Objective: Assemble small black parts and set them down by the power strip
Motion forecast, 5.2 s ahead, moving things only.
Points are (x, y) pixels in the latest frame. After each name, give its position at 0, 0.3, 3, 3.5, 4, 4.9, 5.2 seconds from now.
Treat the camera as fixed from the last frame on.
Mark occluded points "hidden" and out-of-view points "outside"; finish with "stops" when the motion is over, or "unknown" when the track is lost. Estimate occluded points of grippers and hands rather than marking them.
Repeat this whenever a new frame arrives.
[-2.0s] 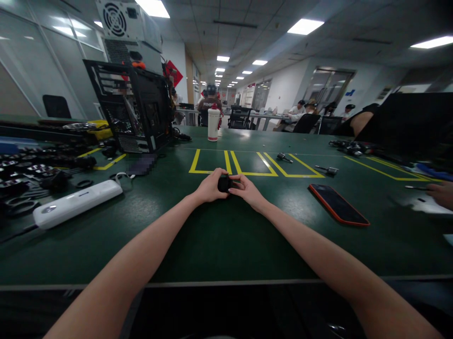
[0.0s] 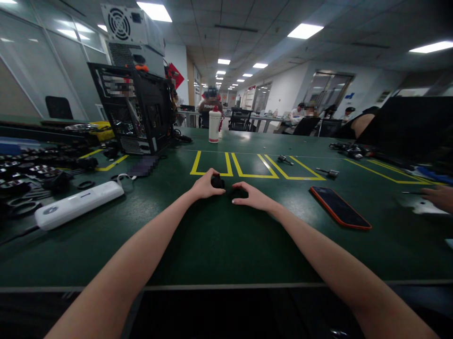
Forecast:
small black round plastic assembly: (218, 183) (215, 181) hidden hidden hidden (227, 187) (225, 186)

